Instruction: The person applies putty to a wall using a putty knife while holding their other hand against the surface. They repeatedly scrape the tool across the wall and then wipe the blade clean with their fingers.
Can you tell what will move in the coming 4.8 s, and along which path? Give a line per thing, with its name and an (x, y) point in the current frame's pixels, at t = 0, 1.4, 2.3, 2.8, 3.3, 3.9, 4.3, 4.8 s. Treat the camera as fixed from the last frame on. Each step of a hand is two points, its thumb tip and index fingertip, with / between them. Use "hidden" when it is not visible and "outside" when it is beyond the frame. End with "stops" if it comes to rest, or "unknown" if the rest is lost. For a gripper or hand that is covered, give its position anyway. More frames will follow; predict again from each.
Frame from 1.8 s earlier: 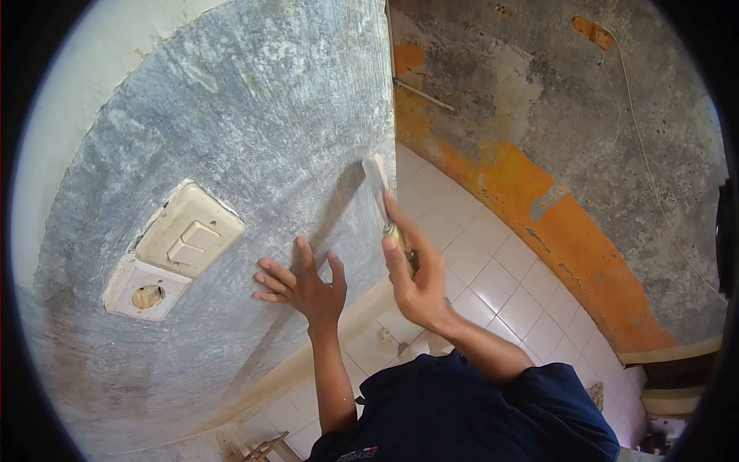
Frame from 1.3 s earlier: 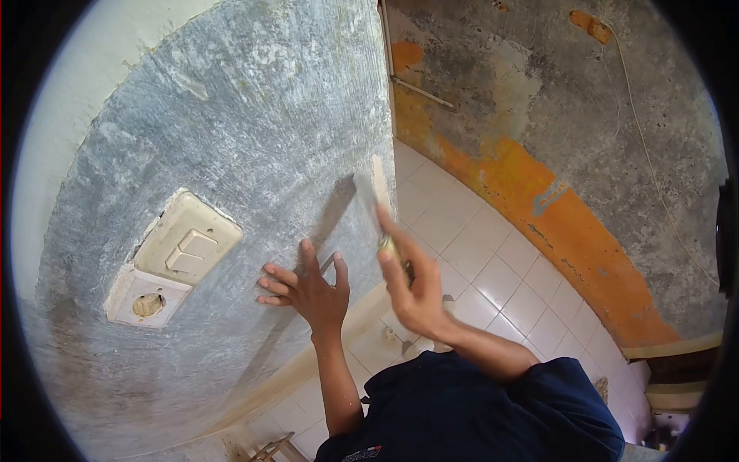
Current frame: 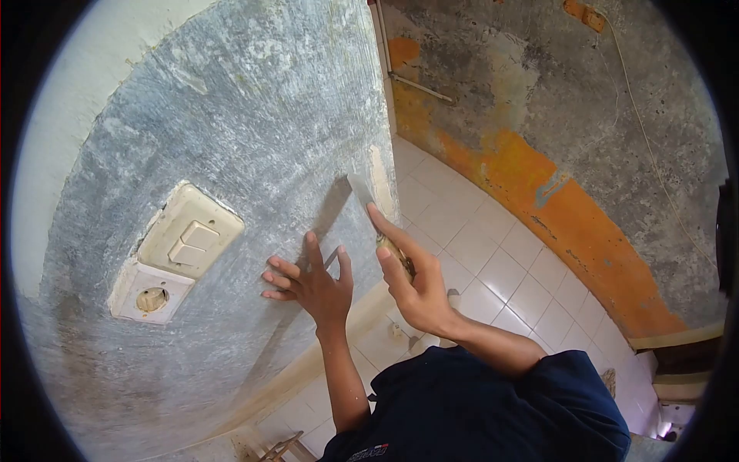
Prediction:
metal putty knife: (374, 219) (374, 220) (372, 213) (373, 212) (382, 201) (393, 188) (384, 249) (393, 232)
right hand: (387, 243)/(380, 204) (386, 242)/(380, 203) (391, 232)/(385, 199) (396, 228)/(387, 191) unknown

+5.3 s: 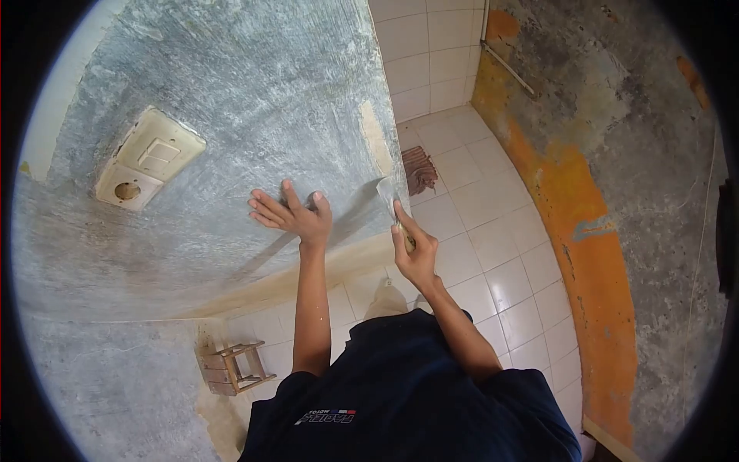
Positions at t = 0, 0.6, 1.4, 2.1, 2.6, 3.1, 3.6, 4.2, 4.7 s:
metal putty knife: (394, 210) (398, 210) (399, 209) (396, 202) (397, 206) (394, 199) stops

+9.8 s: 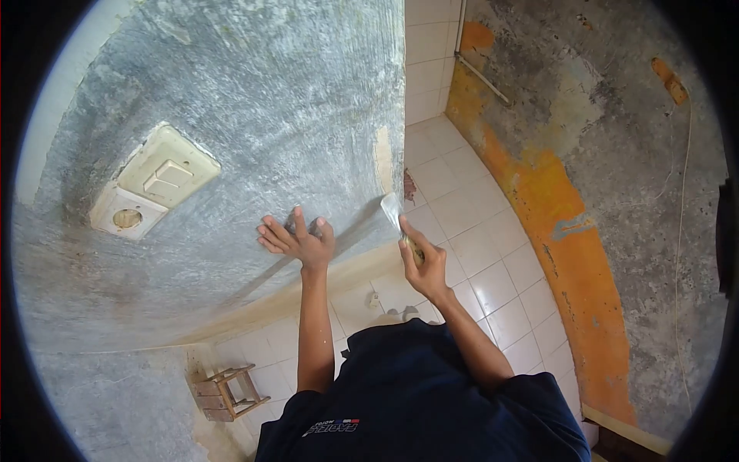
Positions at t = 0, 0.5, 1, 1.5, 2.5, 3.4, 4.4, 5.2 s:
metal putty knife: (400, 226) (397, 210) (398, 228) (396, 218) (399, 217) (401, 227) (391, 228) (395, 233)
left hand: (320, 219)/(295, 205) (326, 219)/(298, 204) (333, 227)/(298, 210) (334, 218)/(292, 206) stops

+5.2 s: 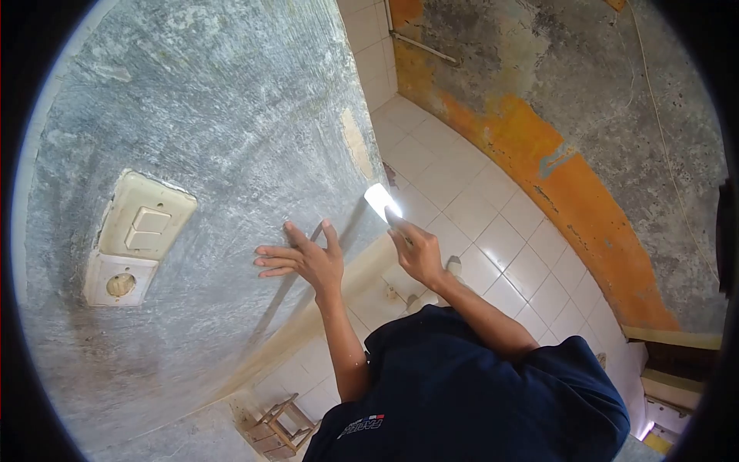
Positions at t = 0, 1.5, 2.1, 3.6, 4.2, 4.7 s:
metal putty knife: (390, 216) (391, 199) (397, 212) (392, 217) (387, 220) (384, 219)
right hand: (392, 233)/(390, 206) (395, 221)/(395, 190) (401, 228)/(408, 194) (398, 231)/(403, 197) (392, 235)/(397, 203) (390, 238)/(395, 205)

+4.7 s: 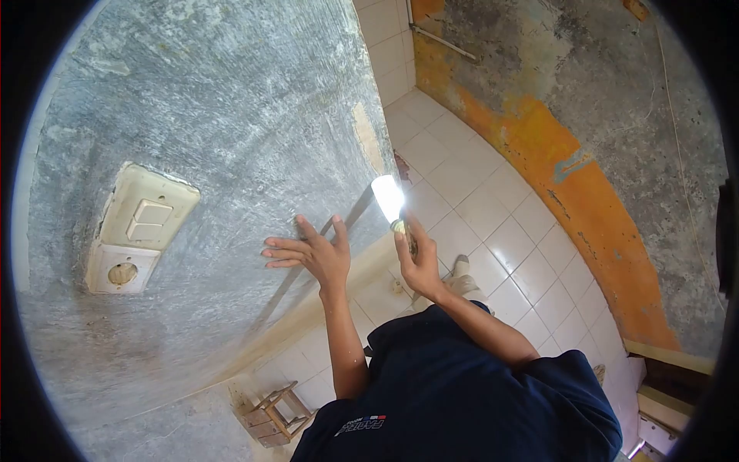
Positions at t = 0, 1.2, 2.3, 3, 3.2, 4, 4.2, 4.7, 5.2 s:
metal putty knife: (395, 216) (396, 214) (401, 210) (397, 207) (401, 212) (403, 204) (403, 208) (405, 202) (408, 197)
right hand: (399, 235)/(406, 203) (402, 231)/(399, 202) (407, 231)/(402, 205) (401, 229)/(397, 202) (404, 229)/(401, 203) (403, 226)/(400, 201) stops

